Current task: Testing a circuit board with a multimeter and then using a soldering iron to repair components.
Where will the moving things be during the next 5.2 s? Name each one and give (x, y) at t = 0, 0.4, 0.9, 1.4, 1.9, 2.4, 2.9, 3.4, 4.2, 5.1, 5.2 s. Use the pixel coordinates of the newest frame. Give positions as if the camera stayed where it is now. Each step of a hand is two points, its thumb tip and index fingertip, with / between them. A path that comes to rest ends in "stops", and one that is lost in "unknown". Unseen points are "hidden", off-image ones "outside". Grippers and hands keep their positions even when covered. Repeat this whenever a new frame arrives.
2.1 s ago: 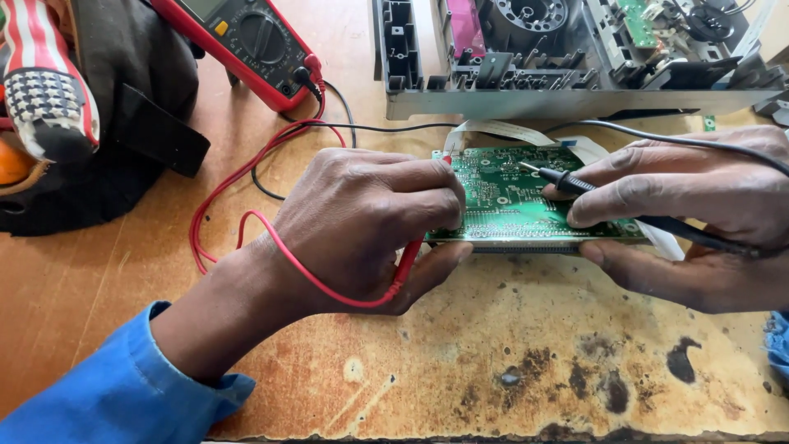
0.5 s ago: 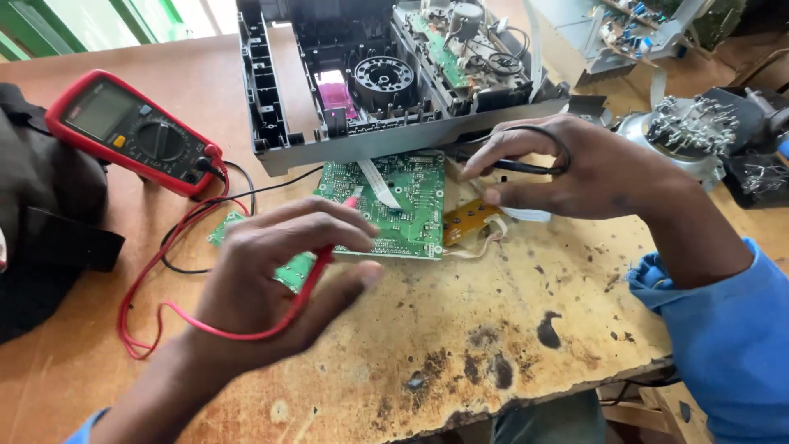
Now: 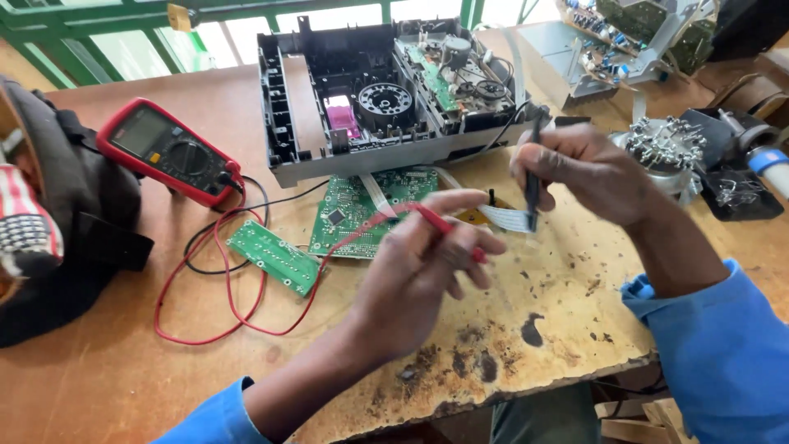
large green circuit board: (370, 212) (370, 212) (359, 219) (363, 219) (373, 235) (408, 233) (420, 240) (457, 245) (420, 241) stops
red multimeter probe: (446, 229) (325, 203) (140, 165) (149, 175) (179, 190) (177, 202) stops
black multimeter probe: (533, 173) (395, 286) (242, 231) (205, 182) (257, 215) (264, 216) stops
blue soldering iron: (767, 164) (767, 164) (767, 164) (767, 164) (767, 164) (767, 164) (767, 164) (767, 164) (767, 164) outside outside
left hand: (473, 239)/(487, 207) (362, 185)/(374, 203) (135, 120)/(178, 136) (117, 146)/(128, 156) (213, 203)/(185, 215) (327, 221)/(299, 185) (390, 190)/(366, 179) (461, 203)/(448, 183) (653, 244)/(624, 200) (734, 207)/(736, 199) (739, 210)/(740, 205)
right hand: (531, 159)/(522, 190) (374, 263)/(420, 285) (366, 212)/(372, 156) (375, 218)/(379, 166) (382, 285)/(377, 188) (409, 280)/(404, 183) (423, 273)/(412, 182) (605, 179)/(636, 196) (642, 194)/(649, 194) outside outside

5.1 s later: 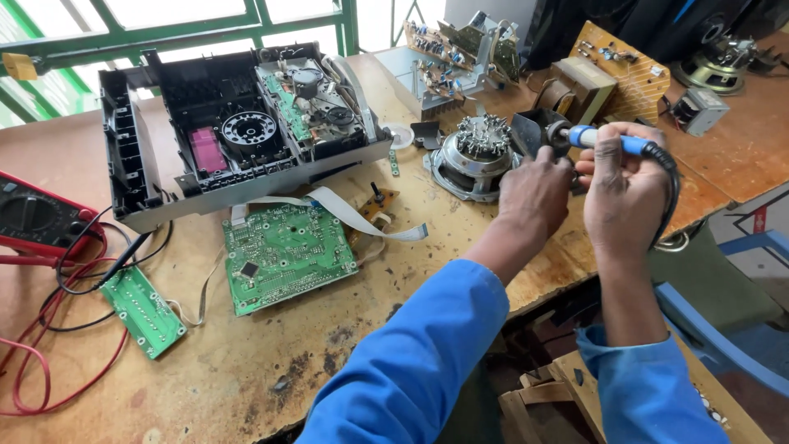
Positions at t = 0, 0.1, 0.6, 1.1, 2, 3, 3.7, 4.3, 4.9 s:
blue soldering iron: (607, 141) (600, 152) (658, 170) (647, 168) (89, 164) (164, 141) (139, 168) (164, 159) (152, 158)
bundle of solder wire: hidden hidden hidden (516, 175) outside outside outside (14, 228) (30, 211)
left hand: (557, 185)/(559, 178) (561, 186)/(563, 182) (548, 182)/(552, 190) (516, 177)/(507, 187) (52, 213)/(77, 204) (81, 221)/(83, 221) (87, 226)/(102, 241) (31, 216)/(79, 228) outside/(43, 220)
right hand: (610, 131)/(606, 132) (598, 149)/(607, 147) (667, 164)/(666, 163) (692, 181)/(672, 178) (100, 217)/(90, 160) (148, 183)/(147, 134) (125, 229)/(126, 159) (146, 203)/(151, 152) (139, 225)/(147, 158)

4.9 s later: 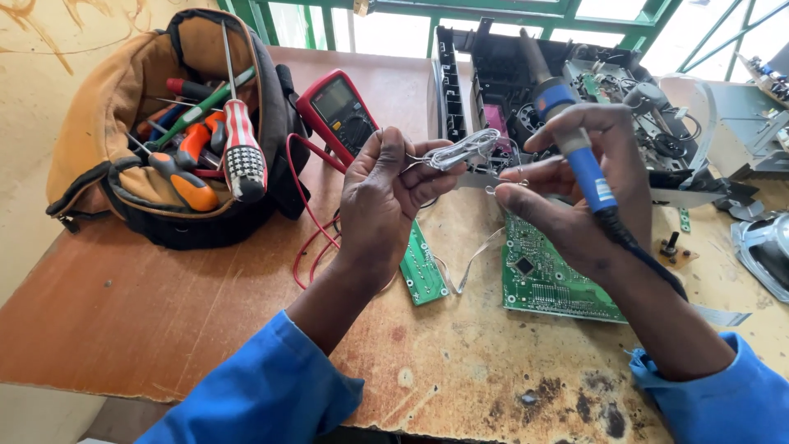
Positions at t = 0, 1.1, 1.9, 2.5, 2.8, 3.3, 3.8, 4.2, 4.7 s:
blue soldering iron: (571, 138) (600, 130) (638, 123) (577, 140) (580, 141) (565, 150) (562, 158) (584, 152) (566, 161)
bundle of solder wire: (465, 150) (473, 174) (515, 200) (498, 187) (501, 192) (494, 201) (500, 219) (507, 202) (498, 215)
left hand: (394, 133)/(414, 152) (445, 153)/(451, 127) (511, 232)/(510, 196) (482, 181)/(477, 186) (464, 168)/(453, 181) (484, 199)/(474, 207) (498, 203)/(501, 190) (508, 210)/(485, 198) (504, 208)/(495, 180)
right hand: (499, 190)/(556, 134) (551, 141)/(592, 117) (563, 133)/(630, 110) (511, 188)/(573, 134) (515, 185)/(573, 133) (509, 195)/(563, 144) (509, 195)/(558, 148) (513, 180)/(584, 139) (511, 201)/(566, 156)

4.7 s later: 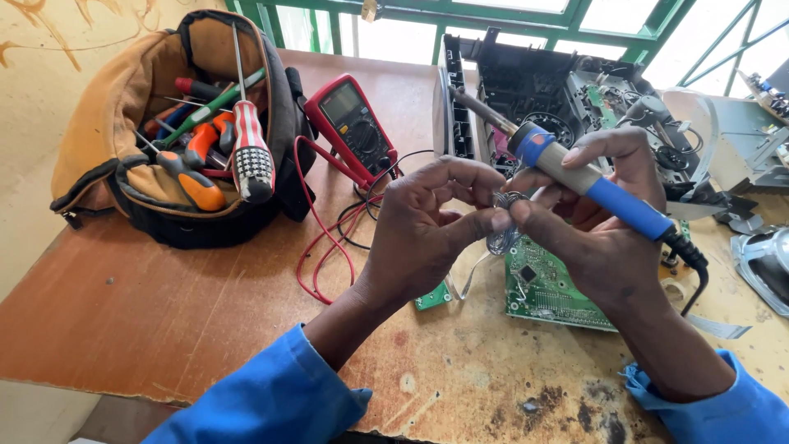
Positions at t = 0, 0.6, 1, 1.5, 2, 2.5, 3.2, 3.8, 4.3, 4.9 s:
blue soldering iron: (571, 170) (580, 164) (582, 159) (567, 165) (578, 158) (615, 148) (614, 136) (607, 145) (596, 156) (578, 159)
bundle of solder wire: (503, 222) (519, 219) (512, 216) (500, 222) (498, 218) (509, 214) (522, 227) (519, 217) (491, 208) (502, 219)
left hand: (509, 215)/(500, 187) (507, 234)/(479, 218) (490, 220)/(462, 211) (486, 192)/(452, 205) (489, 191)/(484, 187) (501, 204)/(500, 212) (515, 221)/(511, 217) (510, 220)/(498, 220) (481, 188)/(478, 181) (493, 201)/(490, 184)
right hand: (516, 208)/(571, 165) (532, 194)/(587, 157) (531, 196)/(593, 153) (523, 207)/(573, 161) (517, 208)/(587, 156) (537, 190)/(615, 135) (547, 191)/(613, 126) (537, 198)/(601, 136) (527, 204)/(594, 151) (520, 201)/(564, 153)

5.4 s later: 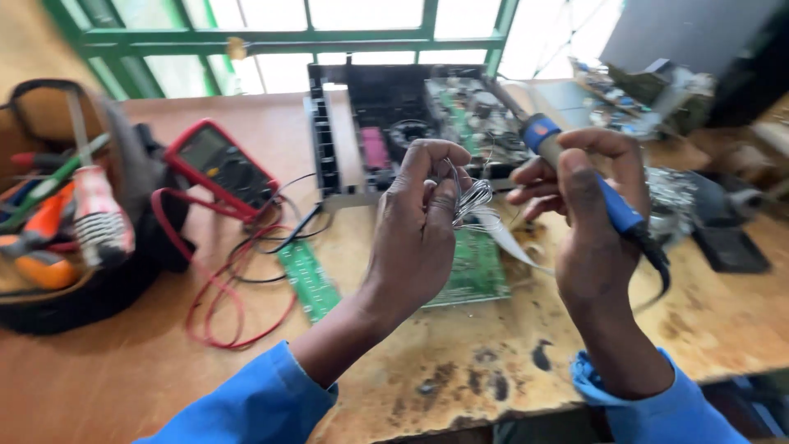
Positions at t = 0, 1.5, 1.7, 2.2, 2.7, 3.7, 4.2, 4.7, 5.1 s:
bundle of solder wire: (470, 200) (446, 211) (399, 213) (400, 212) (393, 220) (386, 228) (381, 222) (382, 208) (397, 196)
left hand: (446, 184)/(467, 165) (421, 203)/(437, 171) (385, 205)/(392, 169) (372, 196)/(404, 167) (365, 198)/(384, 188) (371, 202)/(374, 203) (351, 186)/(351, 190) (355, 204)/(379, 181) (395, 206)/(380, 209)
right hand: (572, 156)/(566, 147) (475, 201)/(454, 192) (427, 190)/(409, 201) (417, 203)/(397, 186) (423, 170)/(419, 146) (386, 209)/(393, 202) (400, 205)/(398, 209) (413, 180)/(416, 172) (418, 179)/(421, 175)

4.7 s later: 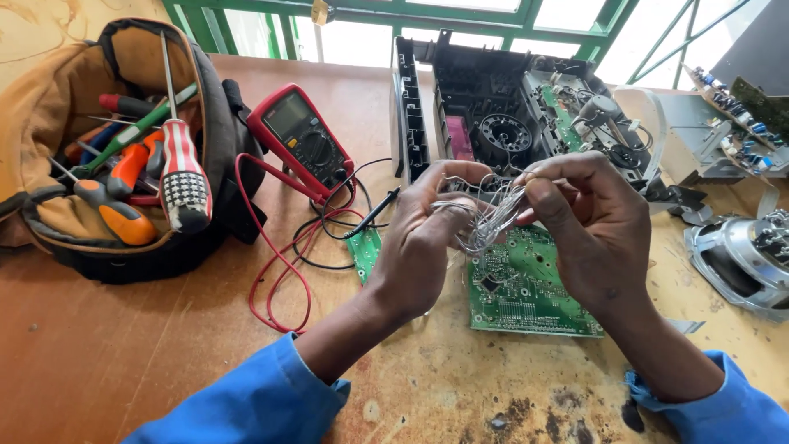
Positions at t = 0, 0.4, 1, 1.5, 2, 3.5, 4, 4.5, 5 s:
bundle of solder wire: (491, 216) (512, 206) (516, 221) (507, 227) (512, 247) (469, 199) (484, 206) (485, 189) (504, 236)
left hand: (466, 208)/(492, 185) (510, 218)/(489, 217) (509, 231)/(494, 213) (491, 233)/(484, 230) (499, 253)/(505, 249) (481, 220)/(465, 186) (474, 216)/(479, 212) (474, 206)/(480, 206) (488, 243)/(520, 219)
right hand: (535, 191)/(534, 182) (541, 191)/(542, 186) (606, 227)/(568, 234) (521, 192)/(520, 181) (571, 154)/(570, 163) (532, 251)/(543, 255) (496, 231)/(495, 242) (490, 253)/(510, 233) (517, 219)/(510, 205)

